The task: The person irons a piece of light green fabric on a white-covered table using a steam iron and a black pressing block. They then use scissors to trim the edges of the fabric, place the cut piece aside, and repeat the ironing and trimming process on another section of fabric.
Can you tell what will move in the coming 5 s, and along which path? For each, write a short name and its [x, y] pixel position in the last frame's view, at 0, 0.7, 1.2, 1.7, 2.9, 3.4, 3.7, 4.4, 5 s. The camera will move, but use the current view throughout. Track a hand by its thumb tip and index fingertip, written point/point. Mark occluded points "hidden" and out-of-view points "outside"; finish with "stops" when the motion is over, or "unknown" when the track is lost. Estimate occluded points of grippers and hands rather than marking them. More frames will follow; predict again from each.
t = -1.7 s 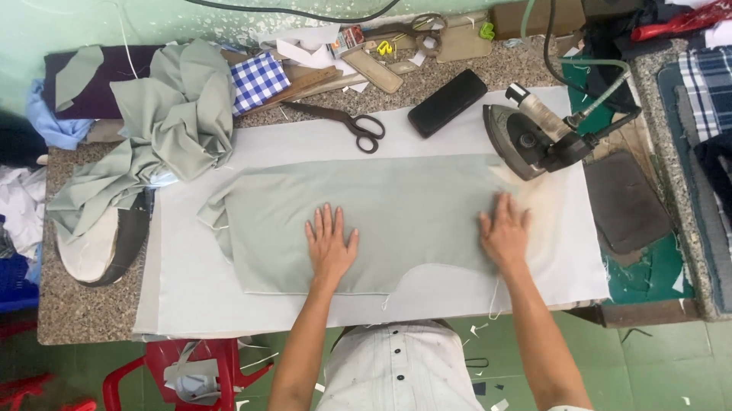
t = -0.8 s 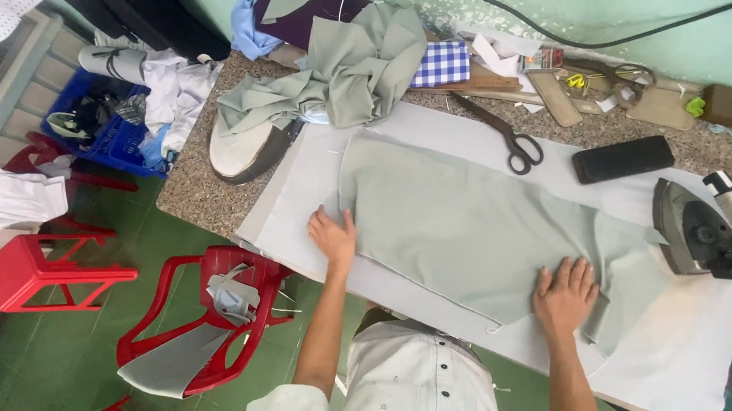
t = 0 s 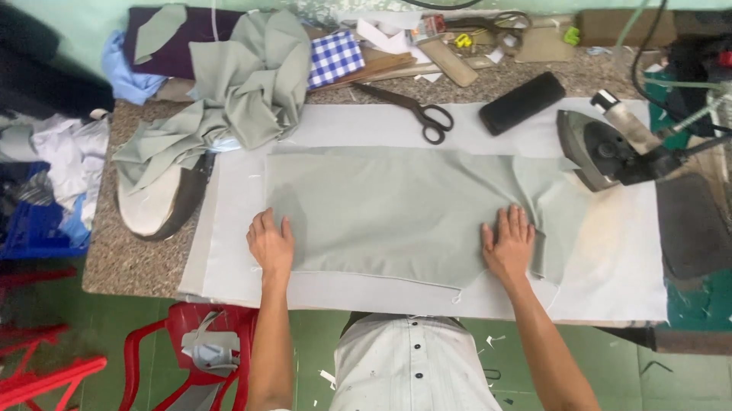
steam iron: [606, 146] [606, 146] [606, 146] [606, 146] [619, 176] [644, 233] [634, 236] [460, 228] [405, 269]
black pressing block: [522, 103] [522, 103] [522, 103] [522, 103] [526, 105] [526, 219] [442, 205] [360, 208] [360, 208]
left hand: [284, 220]/[271, 211] [347, 211]/[330, 190] [318, 235]/[299, 218] [356, 229]/[334, 206] [528, 127]/[517, 96] [523, 242]/[532, 216] [442, 227]/[447, 201] [314, 290]/[300, 273] [354, 307]/[332, 298]
right hand: [484, 226]/[501, 210] [491, 223]/[510, 204] [420, 227]/[423, 210] [415, 226]/[419, 208] [632, 148]/[659, 132] [636, 259]/[692, 232] [654, 252]/[688, 220] [436, 246]/[447, 226] [378, 288]/[392, 270]

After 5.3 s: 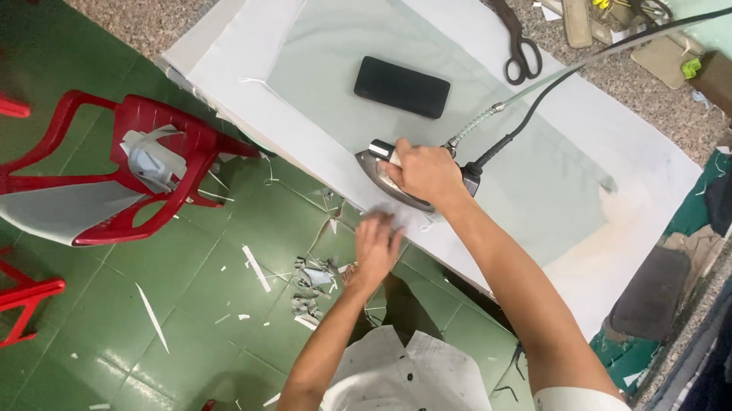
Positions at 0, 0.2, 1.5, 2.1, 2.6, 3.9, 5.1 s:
steam iron: [412, 177] [412, 176] [462, 218] [401, 160] [352, 125] [349, 128] [277, 77]
left hand: [406, 229]/[396, 213] [431, 238]/[418, 225] [356, 162]/[345, 147] [295, 90]/[274, 66] [291, 88]/[271, 60] [279, 99]/[267, 75] [428, 119]/[419, 83]
right hand: [386, 167]/[407, 159] [388, 168]/[395, 147] [433, 223]/[452, 214] [375, 155]/[404, 149] [326, 119]/[353, 115] [329, 113]/[351, 104] [243, 63]/[268, 55]

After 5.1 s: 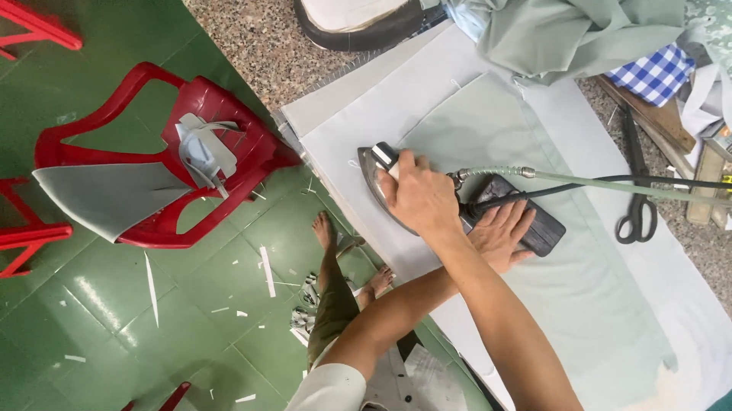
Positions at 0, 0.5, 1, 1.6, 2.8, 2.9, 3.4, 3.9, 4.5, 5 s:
steam iron: [406, 192] [408, 175] [439, 101] [520, 199] outside outside [634, 391] [453, 227] [425, 202] [454, 247]
black pressing block: [520, 217] [520, 269] [416, 190] [409, 174] [572, 328] [565, 319] [424, 154] [359, 126] [340, 115] [379, 164]
left hand: [529, 256]/[531, 216] [507, 293]/[537, 276] [403, 209]/[432, 187] [396, 193]/[426, 174] [561, 348]/[585, 326] [555, 339]/[581, 317] [426, 181]/[435, 146] [358, 154]/[376, 119] [353, 144]/[355, 106] [379, 191]/[404, 166]
right hand: [380, 174]/[405, 167] [377, 161]/[403, 160] [413, 79]/[436, 80] [511, 166]/[523, 181] outside [625, 410]/outside [642, 379]/[664, 367] [433, 210]/[455, 199] [397, 194]/[422, 184] [434, 246]/[449, 236]

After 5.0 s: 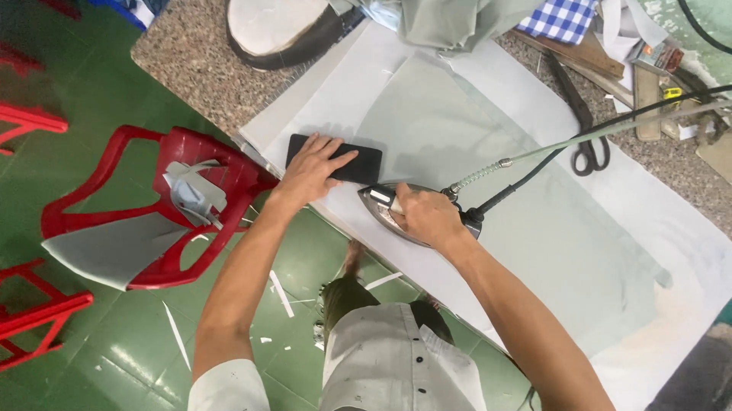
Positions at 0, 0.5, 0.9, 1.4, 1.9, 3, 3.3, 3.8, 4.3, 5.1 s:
steam iron: [414, 213] [474, 276] [478, 281] [477, 284] [479, 283] [526, 325] [534, 334] [481, 274] [527, 268] [612, 368]
black pressing block: [335, 159] [345, 169] [345, 169] [345, 169] [345, 169] [345, 169] [345, 169] [345, 169] [413, 205] [543, 300]
left hand: [341, 182]/[356, 154] [475, 348]/[464, 339] [516, 375]/[515, 368] [509, 342]/[504, 330] [555, 342]/[552, 334] [476, 375]/[475, 365] [443, 365]/[440, 355] [367, 218]/[365, 182] [406, 229]/[430, 207] [533, 317]/[561, 316]
right hand: [396, 218]/[407, 205] [447, 281]/[459, 258] [454, 275]/[455, 248] [452, 279]/[461, 257] [450, 281]/[463, 261] [500, 317]/[514, 308] [508, 329]/[523, 319] [455, 257]/[470, 258] [518, 235]/[526, 250] [639, 350]/[631, 371]

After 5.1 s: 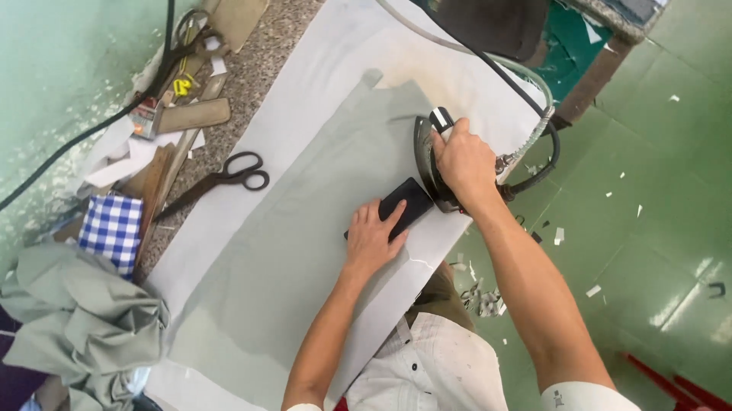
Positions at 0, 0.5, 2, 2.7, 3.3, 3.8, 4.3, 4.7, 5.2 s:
steam iron: [452, 163] [458, 163] [480, 119] [474, 93] [360, 254] [388, 246] [391, 243] [395, 240] [386, 271]
black pressing block: [391, 213] [391, 215] [412, 190] [320, 267] [295, 327] [290, 332] [276, 335] [278, 335] [295, 322]
left hand: [406, 230]/[404, 203] [405, 231]/[402, 204] [428, 206]/[429, 179] [341, 261]/[315, 253] [304, 325]/[287, 321] [299, 326]/[283, 322] [282, 332]/[267, 326] [281, 334]/[267, 328] [308, 320]/[287, 315]
right hand: [431, 137]/[456, 141] [440, 129]/[464, 137] [463, 82]/[491, 82] [455, 85]/[461, 60] [336, 311]/[337, 280] [364, 295]/[366, 271] [369, 294]/[372, 268] [371, 293]/[374, 268] [393, 338]/[378, 316]

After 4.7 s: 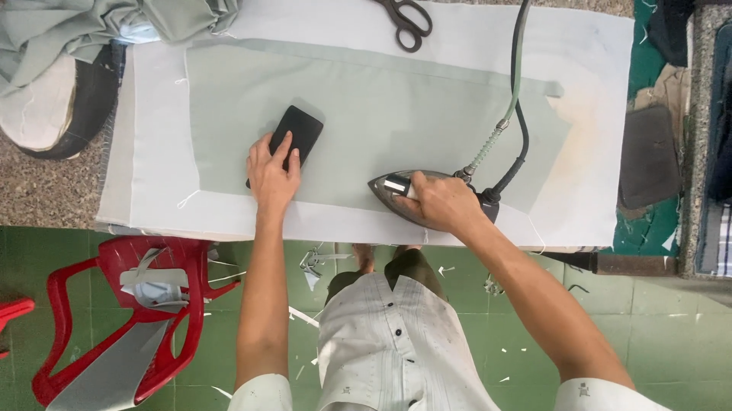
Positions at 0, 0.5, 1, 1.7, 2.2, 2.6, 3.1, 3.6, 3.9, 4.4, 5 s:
steam iron: [429, 199] [398, 209] [453, 179] [534, 190] [574, 185] [582, 177] [586, 164] [586, 164] [586, 164] [586, 164] hidden
black pressing block: [286, 148] [303, 158] [340, 175] [363, 110] [423, 138] [423, 137] [423, 140] [416, 144] stops
large black scissors: [400, 16] [400, 16] [400, 16] [400, 16] [400, 16] [400, 16] [400, 16] outside [372, 3] [340, 114] [207, 263]
left hand: [294, 149]/[291, 132] [317, 167]/[308, 146] [360, 179]/[345, 161] [386, 122]/[378, 91] [441, 155]/[443, 126] [443, 154]/[445, 126] [441, 155]/[443, 127] [359, 178]/[336, 152] [310, 215]/[278, 200] [205, 201]/[177, 180] [182, 218]/[172, 196]
right hand: [402, 200]/[420, 189] [375, 244]/[381, 220] [445, 207]/[447, 184] [555, 155]/[572, 173] [617, 145]/[630, 164] [591, 203]/[640, 180] [575, 169]/[625, 149] [413, 46]/[402, 18] [396, 38]/[393, 6] [359, 155]/[356, 148] [226, 287]/[240, 291]

